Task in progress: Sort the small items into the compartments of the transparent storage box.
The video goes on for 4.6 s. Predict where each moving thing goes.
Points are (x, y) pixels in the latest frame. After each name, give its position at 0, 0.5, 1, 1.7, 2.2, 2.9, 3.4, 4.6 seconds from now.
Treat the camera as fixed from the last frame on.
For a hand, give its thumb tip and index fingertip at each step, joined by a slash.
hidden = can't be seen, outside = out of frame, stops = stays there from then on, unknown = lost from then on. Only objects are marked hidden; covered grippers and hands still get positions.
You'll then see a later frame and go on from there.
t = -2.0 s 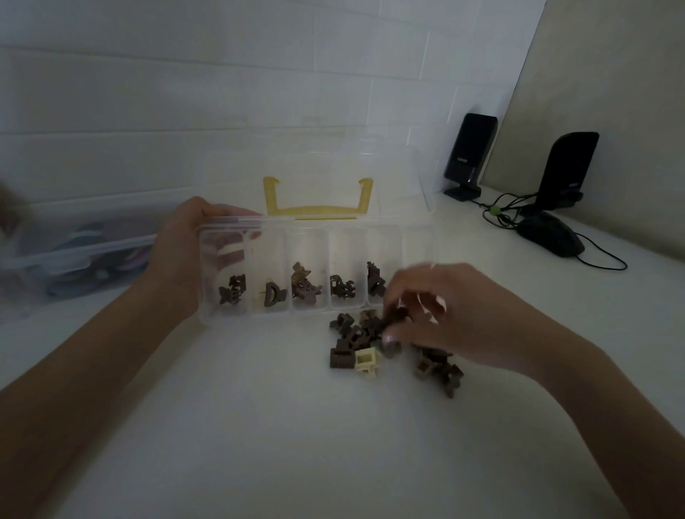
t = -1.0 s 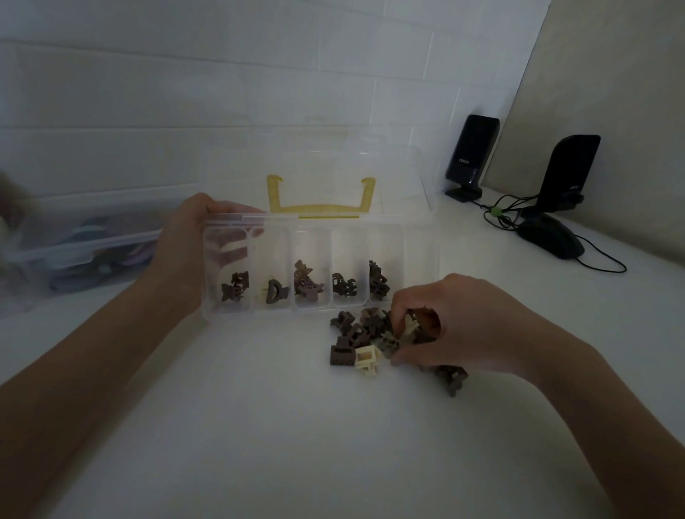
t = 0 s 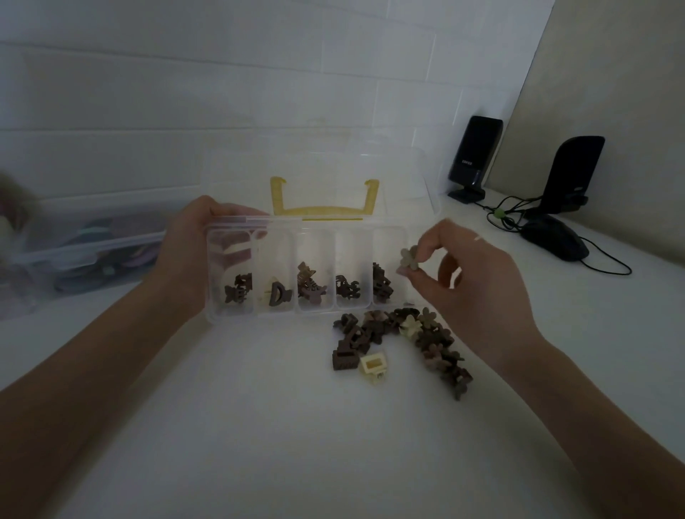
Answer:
grey-green flower clip: (409, 259) (434, 258) (410, 280) (409, 279) hidden hidden hidden hidden
taupe flower clip: (427, 317) (427, 317) (427, 317) (424, 288) (415, 288) hidden hidden hidden
dark brown flower clip: hidden (400, 316) (400, 316) (400, 316) (400, 316) (400, 311) (414, 268) hidden
tan flower clip: (375, 318) (375, 318) (375, 318) (375, 318) (375, 318) (375, 318) (375, 318) (389, 265)
left hand: (229, 211)/(261, 212) (228, 211)/(257, 211) (228, 210)/(254, 208) (232, 211)/(262, 211) (234, 211)/(263, 209) (230, 208)/(247, 210) (233, 210)/(262, 215) (232, 204)/(248, 212)
right hand: (400, 263)/(420, 258) (431, 258)/(440, 253) (406, 327)/(405, 317) (422, 284)/(427, 288) (420, 273)/(415, 262) (402, 311)/(394, 299) (423, 259)/(414, 231) (392, 273)/(383, 254)

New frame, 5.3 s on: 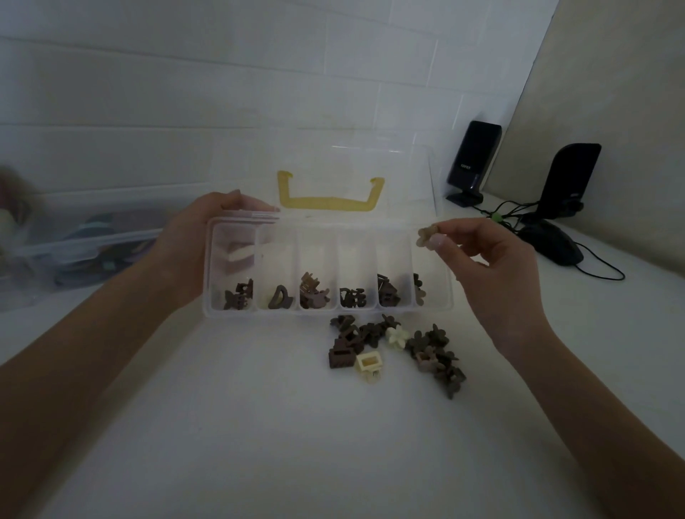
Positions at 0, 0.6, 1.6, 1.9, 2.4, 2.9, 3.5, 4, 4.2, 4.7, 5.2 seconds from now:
transparent compartment box with yellow handle: (329, 248) (316, 240) (323, 247) stops
tan flower clip: (427, 235) (403, 262) (409, 271) hidden hidden hidden hidden hidden hidden hidden hidden
dark grey flower clip: (342, 323) (342, 323) (429, 231) (414, 274) hidden hidden hidden hidden hidden hidden hidden
dark rectangular clip: (353, 338) (353, 338) (353, 338) (353, 338) (353, 338) (350, 331) (388, 270) (385, 272) (386, 272) (385, 273) hidden
brown rectangular clip: (341, 357) (341, 357) (341, 357) (341, 357) (341, 357) (341, 357) (341, 357) (341, 357) (341, 357) (417, 247) (387, 268)
left hand: (243, 196)/(271, 212) (229, 194)/(253, 204) (229, 198)/(249, 205) (230, 197)/(246, 204) (230, 198)/(246, 204) (234, 201)/(249, 204) (236, 204)/(251, 207) (238, 202)/(249, 205) (237, 203)/(250, 206) stops
right hand: (433, 237)/(430, 231) (385, 309)/(372, 297) (438, 233)/(438, 231) (420, 251)/(424, 242) (356, 333)/(338, 306) (350, 341)/(346, 324) (394, 274)/(394, 239) (356, 330)/(359, 328) (333, 358)/(326, 330) (400, 254)/(402, 230) (385, 271)/(382, 276)

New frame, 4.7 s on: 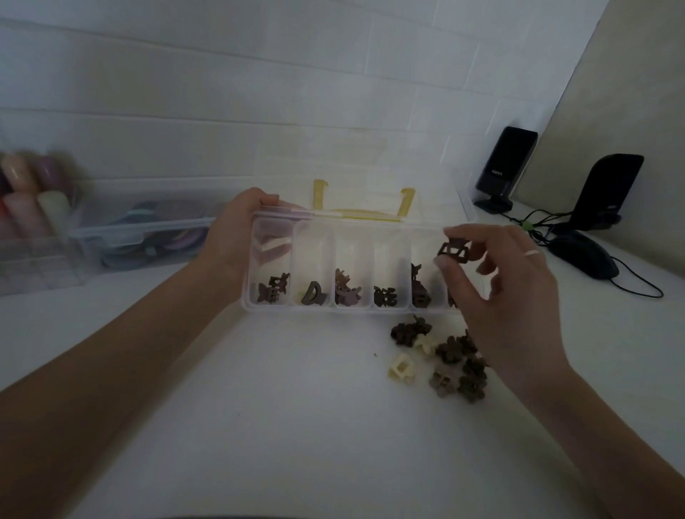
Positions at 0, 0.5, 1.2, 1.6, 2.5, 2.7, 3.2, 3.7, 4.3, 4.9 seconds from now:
brown rectangular clip: (454, 250) (421, 270) (418, 244) (415, 260) (413, 255) (414, 256) (414, 256) (415, 256) stops
dark brown flower clip: (404, 334) (404, 334) (404, 334) (404, 334) (404, 333) (398, 330) (454, 274) (456, 273) (455, 275) (460, 282)
cream flower clip: (425, 344) (425, 344) (425, 344) (425, 344) (425, 344) (425, 344) (425, 344) (423, 343) (466, 243) (458, 265)
right hand: (442, 256)/(444, 232) (424, 273)/(417, 277) (466, 283)/(428, 253) (466, 287)/(421, 265) (402, 333)/(390, 312) (401, 337)/(391, 319) (456, 270)/(452, 246) (419, 353)/(407, 328) (464, 255)/(461, 227) (474, 241)/(472, 271)

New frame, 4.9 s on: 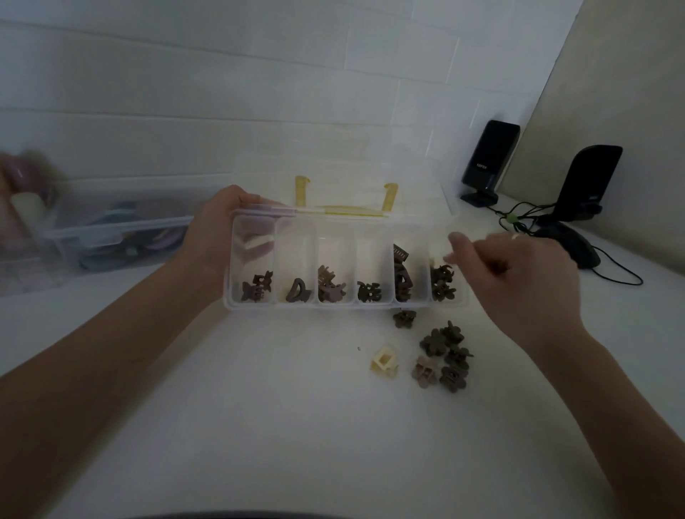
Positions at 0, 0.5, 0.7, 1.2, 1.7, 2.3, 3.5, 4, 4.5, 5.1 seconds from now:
transparent compartment box with yellow handle: (345, 242) (342, 238) (343, 240) (343, 240) (342, 239) (345, 244) (349, 245) (323, 245) stops
brown rectangular clip: (400, 254) (394, 248) (398, 250) (396, 250) (397, 251) (401, 255) (405, 258) (382, 258) stops
dark brown flower clip: (442, 274) (430, 249) (433, 242) hidden hidden hidden hidden hidden hidden hidden
cream flower clip: (440, 258) hidden hidden hidden (432, 252) hidden hidden (417, 259) hidden hidden
cream rectangular clip: (384, 362) (384, 362) (384, 362) (384, 362) (385, 357) (425, 255) (437, 242) (439, 237) (418, 256) (389, 265)
left hand: (257, 200)/(274, 202) (253, 199)/(271, 200) (255, 199)/(272, 201) (254, 199)/(271, 202) (254, 199)/(272, 202) (253, 203)/(279, 206) (258, 206)/(282, 212) (233, 203)/(268, 213) (222, 195)/(240, 198) (234, 211)/(265, 214)
right hand: (452, 233)/(452, 263) (437, 258)/(421, 247) (443, 254)/(428, 240) (433, 266)/(432, 281) (375, 374)/(377, 344) (419, 267)/(431, 241) (431, 253)/(443, 242) (436, 248)/(451, 235) (422, 266)/(421, 265) (396, 273)/(393, 271)

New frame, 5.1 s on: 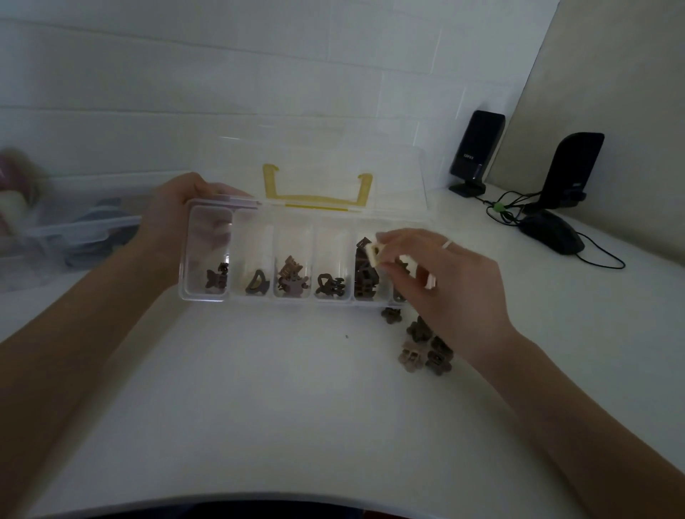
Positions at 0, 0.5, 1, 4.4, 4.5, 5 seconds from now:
transparent compartment box with yellow handle: (308, 235) (312, 231) (307, 224) (313, 228) (313, 229) (327, 231)
cream rectangular clip: (375, 254) (368, 252) (364, 238) (370, 245) (370, 245) (381, 248)
dark brown flower clip: (392, 315) (392, 315) (393, 313) (409, 259) (409, 259) hidden
grey-brown flower clip: (420, 331) (420, 331) (420, 331) (420, 331) (420, 331) (397, 288)
left hand: (218, 203)/(250, 206) (225, 195)/(235, 195) (217, 193)/(235, 195) (224, 195)/(235, 197) (226, 200)/(234, 197) (234, 203)/(257, 203)
right hand: (381, 261)/(378, 259) (390, 303)/(408, 308) (372, 306)/(372, 285) (408, 296)/(424, 301) (406, 311)/(415, 309) (393, 280)/(399, 287)

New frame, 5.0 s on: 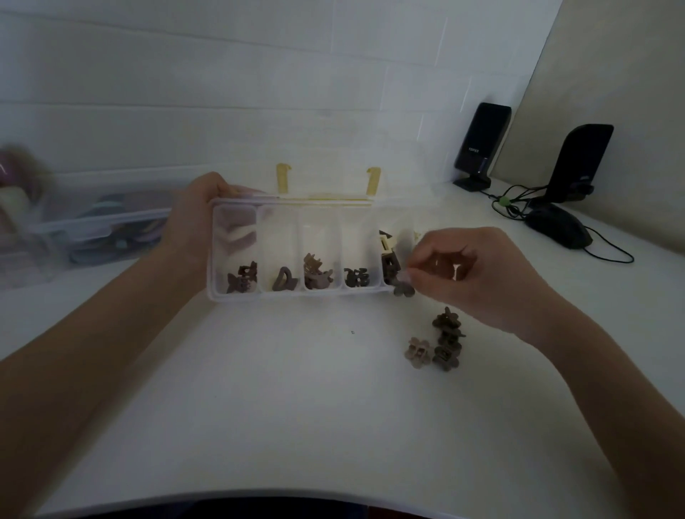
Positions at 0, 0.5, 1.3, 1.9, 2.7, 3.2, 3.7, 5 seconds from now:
grey-brown flower clip: (404, 282) (434, 245) (418, 233) (418, 233) (418, 233) hidden hidden hidden
dark olive flower clip: (446, 320) (446, 320) (446, 320) (410, 326) (438, 220) (431, 242) (419, 227) (413, 228)
bunch of three brown flower clips: (438, 350) (438, 350) (438, 350) (438, 350) (438, 350) (438, 350) (438, 350) (394, 328)
right hand: (399, 275)/(405, 281) (438, 234)/(452, 233) (420, 308)/(450, 313) (402, 326)/(411, 310) (435, 223)/(431, 224) (446, 223)/(446, 235) (440, 242)/(418, 211) (383, 347)/(377, 319)

